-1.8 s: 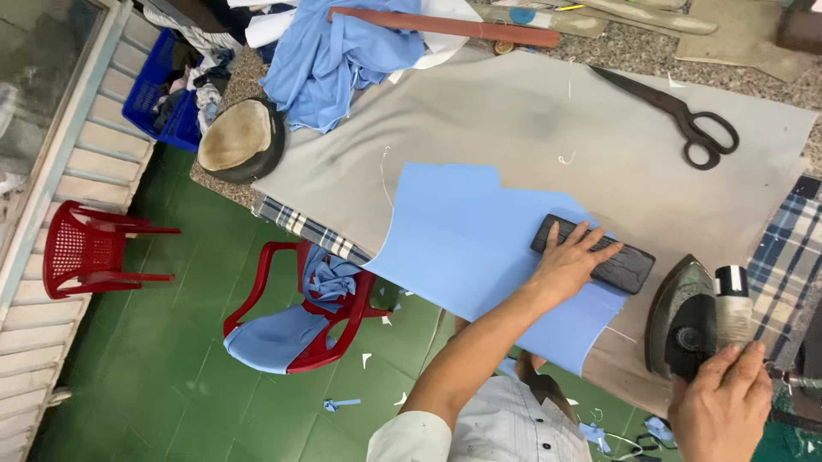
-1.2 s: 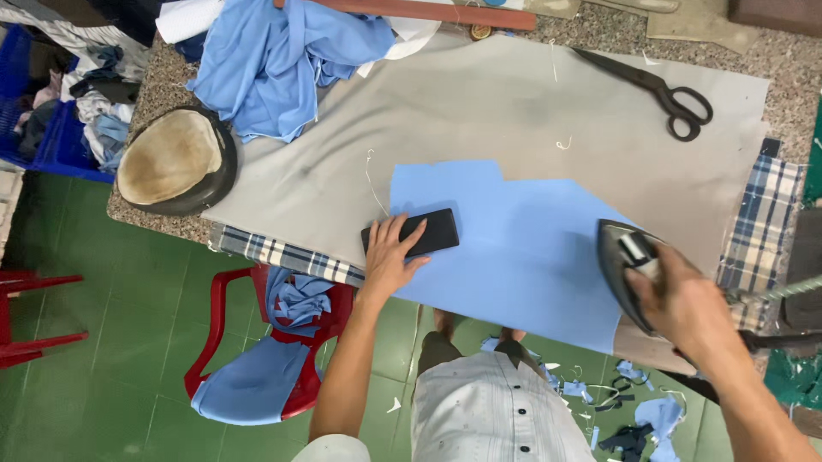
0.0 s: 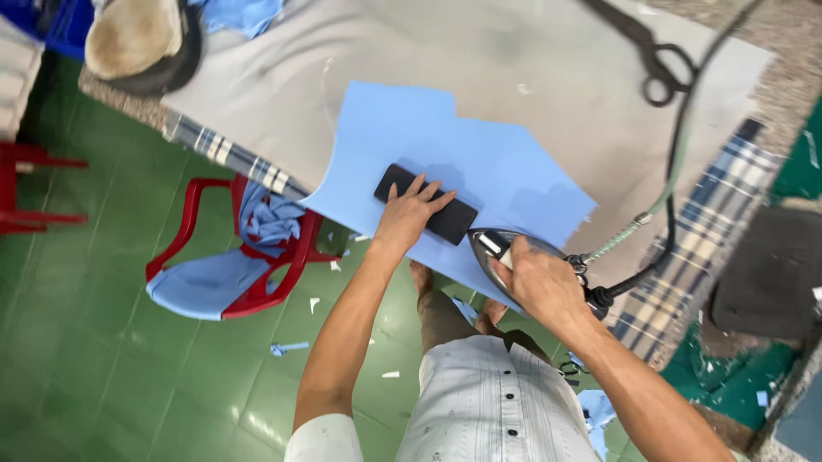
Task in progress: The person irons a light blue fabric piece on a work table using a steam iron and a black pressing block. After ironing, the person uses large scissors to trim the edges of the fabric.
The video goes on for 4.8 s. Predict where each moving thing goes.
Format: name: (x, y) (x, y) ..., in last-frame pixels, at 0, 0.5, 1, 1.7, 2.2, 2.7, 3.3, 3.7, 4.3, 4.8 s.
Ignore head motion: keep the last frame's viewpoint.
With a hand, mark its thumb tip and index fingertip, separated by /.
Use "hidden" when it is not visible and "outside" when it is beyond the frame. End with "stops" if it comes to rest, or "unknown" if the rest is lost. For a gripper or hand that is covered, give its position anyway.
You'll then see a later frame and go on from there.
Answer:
steam iron: (520, 267) (618, 289) (654, 261) (641, 255) (645, 255) (646, 255) (645, 256) (646, 258) (520, 225) (566, 220)
black pressing block: (425, 204) (494, 239) (523, 259) (525, 258) (525, 258) (525, 258) (528, 259) (467, 216) (461, 181) (493, 190)
left hand: (415, 219)/(452, 196) (485, 265)/(525, 229) (515, 285)/(554, 248) (516, 285)/(556, 247) (516, 285)/(553, 248) (516, 284)/(553, 248) (520, 287)/(555, 253) (461, 241)/(484, 220) (452, 205)/(481, 188) (486, 220)/(515, 197)
right hand: (494, 265)/(518, 262) (609, 276)/(637, 285) (666, 298)/(681, 269) (640, 238)/(674, 225) (646, 241)/(678, 226) (648, 240)/(680, 225) (653, 235)/(681, 223) (643, 240)/(675, 239) (521, 210)/(541, 228) (575, 201)/(585, 226)

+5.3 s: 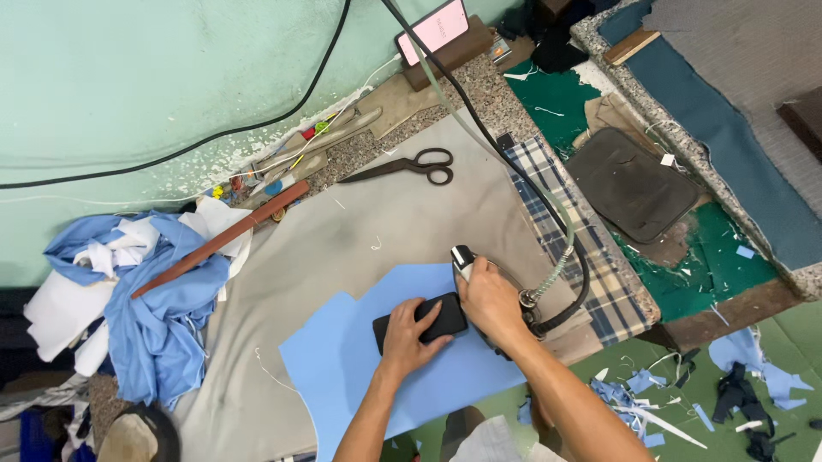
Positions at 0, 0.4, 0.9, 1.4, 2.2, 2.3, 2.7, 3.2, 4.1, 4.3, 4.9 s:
steam iron: (484, 295) (489, 290) (490, 293) (485, 291) (496, 239) (493, 231) (488, 228) (490, 225) (489, 225) (495, 226) (417, 269)
black pressing block: (420, 325) (424, 323) (423, 325) (423, 323) (461, 299) (469, 292) (472, 288) (473, 288) (470, 288) (454, 293) (294, 362)
left hand: (448, 339)/(441, 303) (452, 337)/(443, 304) (451, 338)/(443, 303) (449, 341)/(445, 304) (482, 291)/(459, 277) (479, 283)/(456, 273) (474, 281)/(455, 270) (475, 280)/(454, 271) (495, 278)/(452, 270) (476, 303)/(451, 275) (315, 360)/(289, 346)
right hand: (460, 280)/(476, 274) (459, 282)/(475, 274) (459, 283)/(475, 276) (463, 277)/(480, 277) (475, 231)/(487, 224) (471, 224)/(482, 219) (466, 226)/(477, 219) (464, 227)/(475, 219) (463, 225)/(473, 216) (463, 223)/(480, 209) (400, 264)/(413, 234)

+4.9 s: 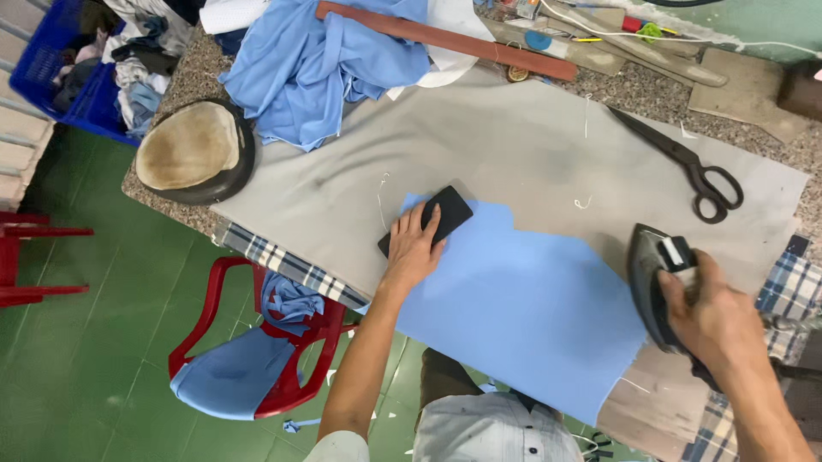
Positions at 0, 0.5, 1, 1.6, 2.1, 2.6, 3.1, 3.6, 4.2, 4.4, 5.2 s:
steam iron: (665, 289) (506, 255) (677, 332) (747, 355) (731, 352) (735, 360) (606, 362) (599, 336) (616, 334) (615, 339) (633, 343)
black pressing block: (426, 223) (417, 219) (536, 270) (617, 321) (597, 348) (556, 292) (493, 275) (525, 294) (534, 295) (539, 298) (550, 300)
left hand: (444, 239)/(438, 207) (436, 237)/(432, 204) (531, 296)/(573, 269) (618, 349)/(658, 318) (597, 378)/(629, 355) (565, 320)/(585, 291) (489, 304)/(516, 286) (521, 317)/(552, 307) (530, 320)/(558, 309) (535, 321)/(564, 312) (546, 326)/(574, 314)
right hand: (668, 273)/(695, 255) (491, 236)/(513, 236) (694, 314)/(713, 323) (751, 392)/(807, 370) (723, 415)/(798, 386) (771, 360)/(799, 331) (622, 356)/(652, 359) (616, 324)/(630, 350) (643, 326)/(667, 329) (637, 324)/(648, 349) (661, 329)/(670, 357)

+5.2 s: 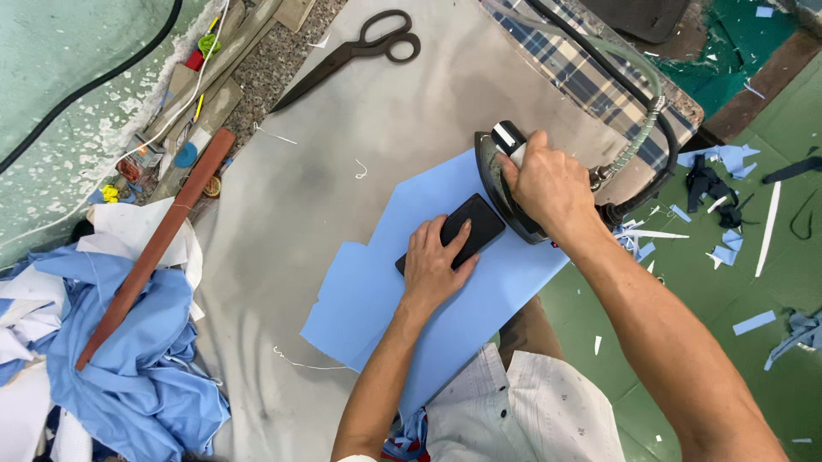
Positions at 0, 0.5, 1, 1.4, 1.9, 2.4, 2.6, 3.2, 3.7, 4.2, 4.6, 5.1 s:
steam iron: (516, 180) (515, 173) (517, 163) (576, 131) outside outside (635, 6) stops
black pressing block: (451, 239) (449, 241) (451, 237) (493, 197) (518, 133) (511, 52) (495, 49) stops
light blue fabric piece: (429, 280) (429, 280) (429, 280) (429, 280) (429, 280) (429, 280) (429, 280) (429, 280) (443, 278) (438, 365) (242, 340) (339, 251)
left hand: (474, 254)/(469, 225) (474, 255)/(468, 223) (477, 251)/(471, 219) (530, 197)/(505, 171) (554, 112)/(511, 105) (554, 61)/(494, 49) (506, 178)/(464, 158) (255, 384)/(236, 389) (346, 324)/(339, 326) (220, 439)/(210, 445) outside (349, 409)/(350, 397)
right hand: (503, 160)/(536, 159) (505, 147)/(534, 148) (504, 144)/(537, 139) (574, 118)/(593, 107) outside unknown

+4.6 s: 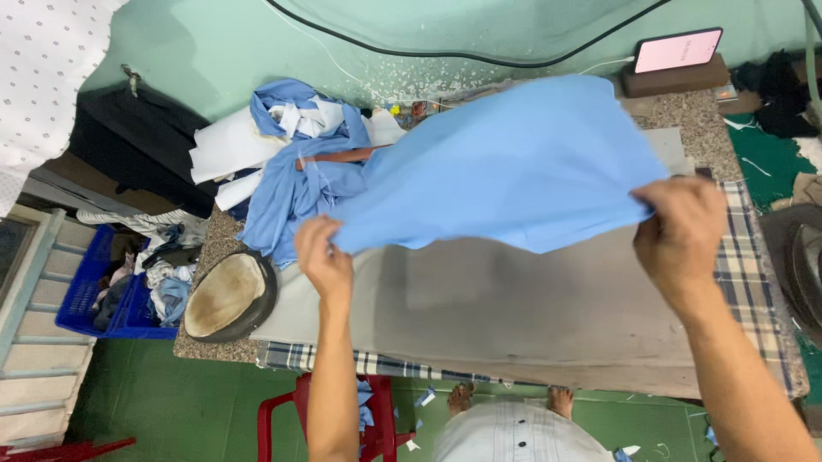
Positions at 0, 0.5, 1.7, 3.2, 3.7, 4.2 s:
steam iron: (808, 269) (808, 269) (808, 269) (808, 269) (808, 269) outside
light blue fabric piece: (507, 173) (495, 229) (516, 239) (499, 231) (495, 223) (495, 223)
left hand: (326, 242)/(341, 225) (391, 323)/(401, 315) (446, 267)/(431, 252) (467, 280)/(460, 255) (453, 287)/(437, 262) (740, 226)/(683, 195)
right hand: (658, 206)/(634, 192) (613, 325)/(598, 316) (565, 258)/(569, 237) (530, 291)/(535, 270) (692, 315)/(705, 293) outside

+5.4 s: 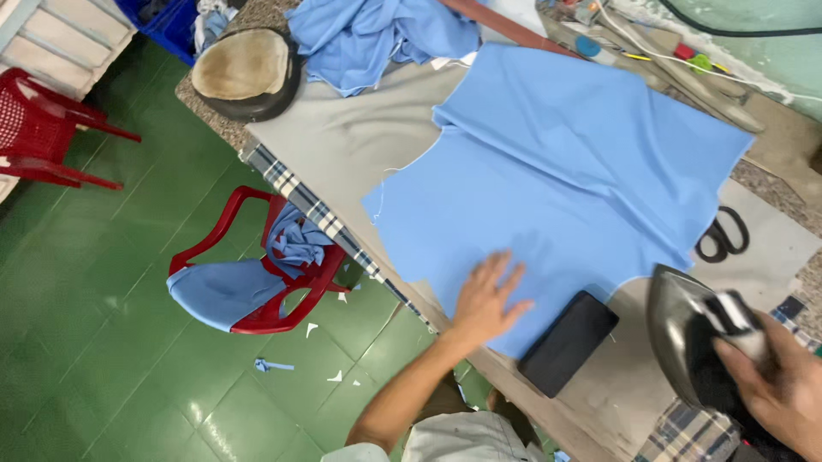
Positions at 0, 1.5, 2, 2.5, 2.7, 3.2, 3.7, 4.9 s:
steam iron: (713, 346) (507, 255) (490, 241) (486, 239) (488, 240) (487, 241) (491, 243) (444, 194)
left hand: (531, 303)/(524, 262) (419, 203)/(418, 177) (385, 192)/(378, 173) (340, 237)/(339, 227) (356, 219)/(357, 211) (417, 202)/(414, 180) (412, 199)/(409, 172) (402, 195)/(378, 162)
right hand: (721, 348)/(740, 317) (481, 242)/(511, 232) (465, 224)/(494, 216) (461, 218)/(483, 207) (464, 219)/(480, 201) (465, 221)/(482, 205) (465, 225)/(495, 217) (408, 168)/(436, 159)

